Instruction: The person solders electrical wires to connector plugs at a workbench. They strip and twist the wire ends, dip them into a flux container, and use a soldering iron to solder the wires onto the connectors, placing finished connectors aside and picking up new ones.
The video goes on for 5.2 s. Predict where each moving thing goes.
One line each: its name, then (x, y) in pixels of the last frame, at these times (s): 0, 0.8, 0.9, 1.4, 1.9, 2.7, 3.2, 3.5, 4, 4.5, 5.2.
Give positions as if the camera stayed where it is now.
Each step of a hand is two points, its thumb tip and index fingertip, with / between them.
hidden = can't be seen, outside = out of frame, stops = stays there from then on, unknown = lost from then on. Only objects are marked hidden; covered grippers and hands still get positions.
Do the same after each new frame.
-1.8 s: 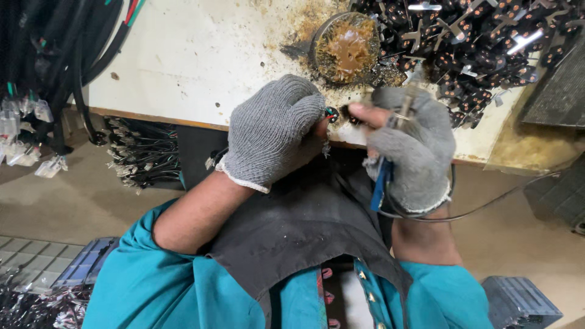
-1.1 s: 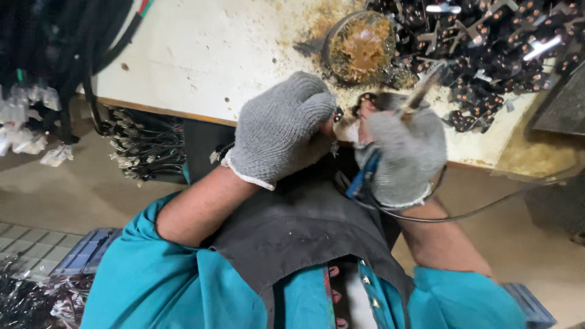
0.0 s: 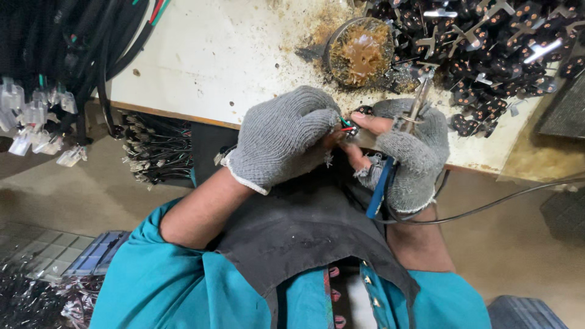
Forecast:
blue-handled soldering iron: (397, 146) (390, 138) (412, 94) (401, 139) (393, 141) (429, 178) (416, 175) (408, 176) (406, 167) (414, 161) (423, 163)
black cable with red and green wires: hidden hidden hidden (110, 85) (86, 110) (312, 164) (334, 168) (327, 176) (330, 178) (322, 157) (323, 163)
round black connector: (364, 112) (361, 113) (360, 113) (356, 118) stops
left hand: (333, 135)/(329, 124) (446, 84)/(488, 58) (426, 214)/(462, 210) (132, 97)/(101, 89) (99, 123)/(71, 112) (295, 169)/(298, 161) (342, 175)/(332, 166) (334, 180)/(318, 173) (331, 172)/(332, 166) (333, 168)/(330, 149) (341, 166)/(338, 152)
right hand: (371, 133)/(360, 111) (385, 119)/(393, 101) (378, 118)/(386, 112) (361, 124)/(373, 132) (357, 132)/(362, 117) (364, 175)/(371, 163) (357, 167)/(362, 158) (363, 176)/(369, 165) (367, 169)/(379, 162) (359, 159)/(384, 140) (360, 155)/(369, 151)

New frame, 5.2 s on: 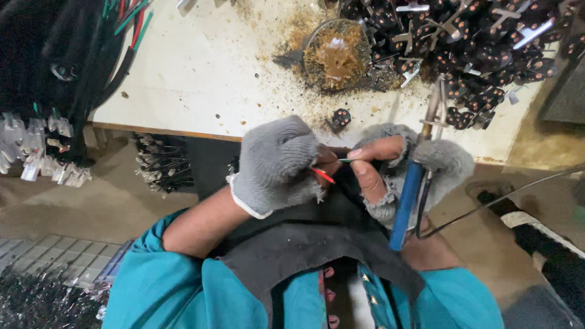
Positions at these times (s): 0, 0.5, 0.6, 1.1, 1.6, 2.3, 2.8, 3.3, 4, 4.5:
blue-handled soldering iron: (419, 160) (409, 147) (406, 148) (377, 145) (383, 178) (379, 191) (379, 190) (370, 189) (379, 191) (370, 187)
black cable with red and green wires: (315, 166) (276, 85) (277, 84) (264, 149) (314, 142) (317, 140) (323, 143) stops
left hand: (334, 169)/(329, 156) (313, 88)/(288, 76) (316, 86)/(290, 75) (296, 150)/(286, 148) (325, 154)/(320, 136) (327, 149)/(318, 130) (328, 149)/(324, 130) (331, 148)/(323, 127) (331, 150)/(324, 131) (329, 150)/(327, 124)
right hand: (353, 156)/(362, 151) (361, 124)/(366, 126) (358, 131)/(363, 130) (338, 140)/(354, 148) (361, 202)/(377, 156) (354, 186)/(362, 173) (365, 175)/(369, 185) (351, 175)/(361, 191) (359, 189)/(364, 179) (353, 177)/(363, 193)

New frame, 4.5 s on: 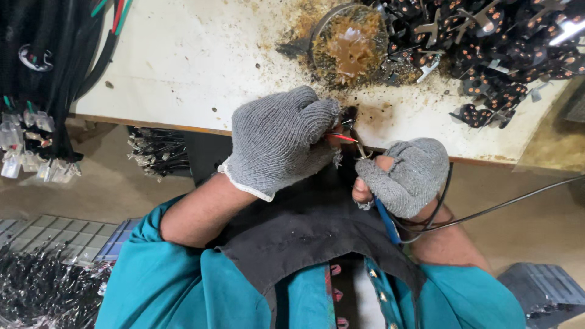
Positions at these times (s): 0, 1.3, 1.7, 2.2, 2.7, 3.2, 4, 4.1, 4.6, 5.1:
blue-handled soldering iron: (373, 181) (427, 159) (408, 138) (424, 155) (411, 149) (416, 149) (436, 148) (434, 149) (430, 152) (418, 153)
black cable with red and green wires: (326, 135) (329, 133) (329, 136) (323, 149) (323, 151) (323, 153) (270, 66) (272, 66) (282, 68) (285, 152)
round black connector: (347, 116) (347, 116) (346, 117) (345, 119) (344, 111) (339, 103) outside outside outside (329, 105)
left hand: (333, 144)/(332, 117) (335, 141)/(336, 112) (340, 145)/(329, 119) (327, 157)/(324, 146) (323, 163)/(323, 147) (322, 169)/(328, 144) (306, 62)/(285, 67) (306, 73)/(287, 74) (314, 79)/(294, 76) (311, 169)/(296, 156)
right hand: (357, 170)/(365, 186) (377, 128)/(385, 115) (358, 142)/(361, 128) (372, 141)/(364, 132) (349, 146)/(353, 143) (335, 151)/(343, 143) (380, 128)/(389, 132) (375, 129)/(383, 132) (371, 132)/(377, 129) (353, 135)/(371, 118)

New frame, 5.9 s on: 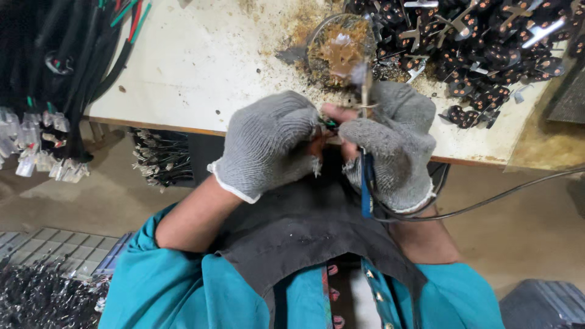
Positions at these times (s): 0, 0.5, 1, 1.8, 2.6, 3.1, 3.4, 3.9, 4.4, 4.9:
blue-handled soldering iron: (366, 146) (378, 141) (382, 151) (366, 188) (369, 182) (372, 186) (363, 184) (365, 184) (472, 119) (464, 125)
black cable with red and green wires: (315, 135) (321, 125) (320, 121) (324, 126) (323, 124) (326, 124) (328, 121) (326, 124) (328, 119) (327, 118)
left hand: (315, 151)/(312, 132) (322, 141)/(312, 118) (322, 130)/(314, 118) (324, 144)/(323, 114) (328, 135)/(323, 114) (331, 132)/(326, 110) (330, 138)/(324, 111) (330, 137)/(326, 110) (326, 126)/(323, 111) (324, 138)/(319, 119)
right hand: (333, 128)/(336, 111) (341, 125)/(349, 116) (338, 156)/(353, 121) (354, 180)/(361, 178) (352, 166)/(364, 175) (353, 159)/(361, 171) (348, 168)/(356, 186) (346, 178)/(353, 176) (436, 92)/(474, 93) (406, 101)/(447, 111)

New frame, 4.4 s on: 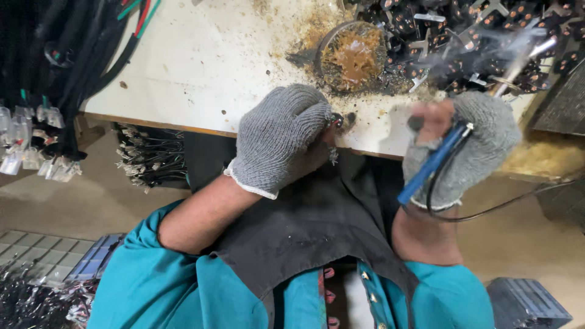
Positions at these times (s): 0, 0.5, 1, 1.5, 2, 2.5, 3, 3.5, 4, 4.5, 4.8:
blue-handled soldering iron: (468, 126) (463, 132) (461, 90) (408, 135) (400, 121) (387, 152) (401, 148) (421, 154) (384, 146) (388, 150) (389, 149)
black cable with red and green wires: (330, 122) (329, 121) (329, 120) (330, 121) (330, 121) (333, 119) (334, 134) (293, 144) hidden hidden hidden
round black connector: (336, 120) (336, 119) (336, 119) (336, 118) (337, 119) (340, 117) (349, 131) (360, 134) hidden hidden hidden
round black connector: hidden hidden hidden (365, 115) (367, 107) (365, 111) (365, 116) (363, 119) (356, 118) (348, 124) (349, 124)
left hand: (327, 128)/(326, 114) (325, 140)/(322, 122) (327, 135)/(323, 117) (325, 133)/(321, 118) (326, 137)/(321, 119) (326, 140)/(324, 118) (322, 152)/(320, 130) (284, 165)/(286, 138) unknown
right hand: (435, 100)/(471, 102) (407, 107)/(449, 118) (418, 72)/(439, 71) (377, 124)/(376, 117) (373, 119)/(375, 109) (365, 129)/(364, 135) (357, 132)/(358, 127) (358, 140)/(372, 120) (363, 124)/(364, 132) (344, 133)/(363, 129) (345, 136)/(360, 130)

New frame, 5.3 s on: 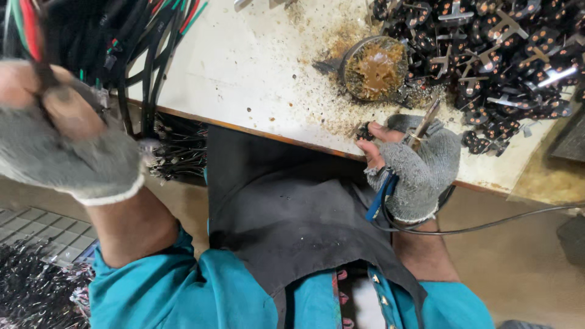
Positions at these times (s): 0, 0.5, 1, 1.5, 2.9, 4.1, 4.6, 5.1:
blue-handled soldering iron: (400, 163) (442, 189) (424, 193) (422, 193) (424, 170) (428, 189) (390, 202) (382, 203)
black cable with red and green wires: (48, 82) (332, 174) (324, 179) (327, 171) (316, 90) (346, 143) stops
left hand: (71, 65)/(70, 64) (315, 181)/(318, 170) (347, 190)/(355, 162) (342, 181)/(336, 163) (345, 99)/(327, 81) (350, 155)/(345, 142) (353, 155)/(348, 136) (353, 156)/(359, 128)
right hand: (356, 142)/(373, 137) (359, 182)/(367, 161) (361, 175)/(368, 171) (360, 177)/(365, 173) (379, 140)/(387, 142) (405, 205)/(406, 175) (368, 196)/(380, 186) (367, 181)/(374, 199)

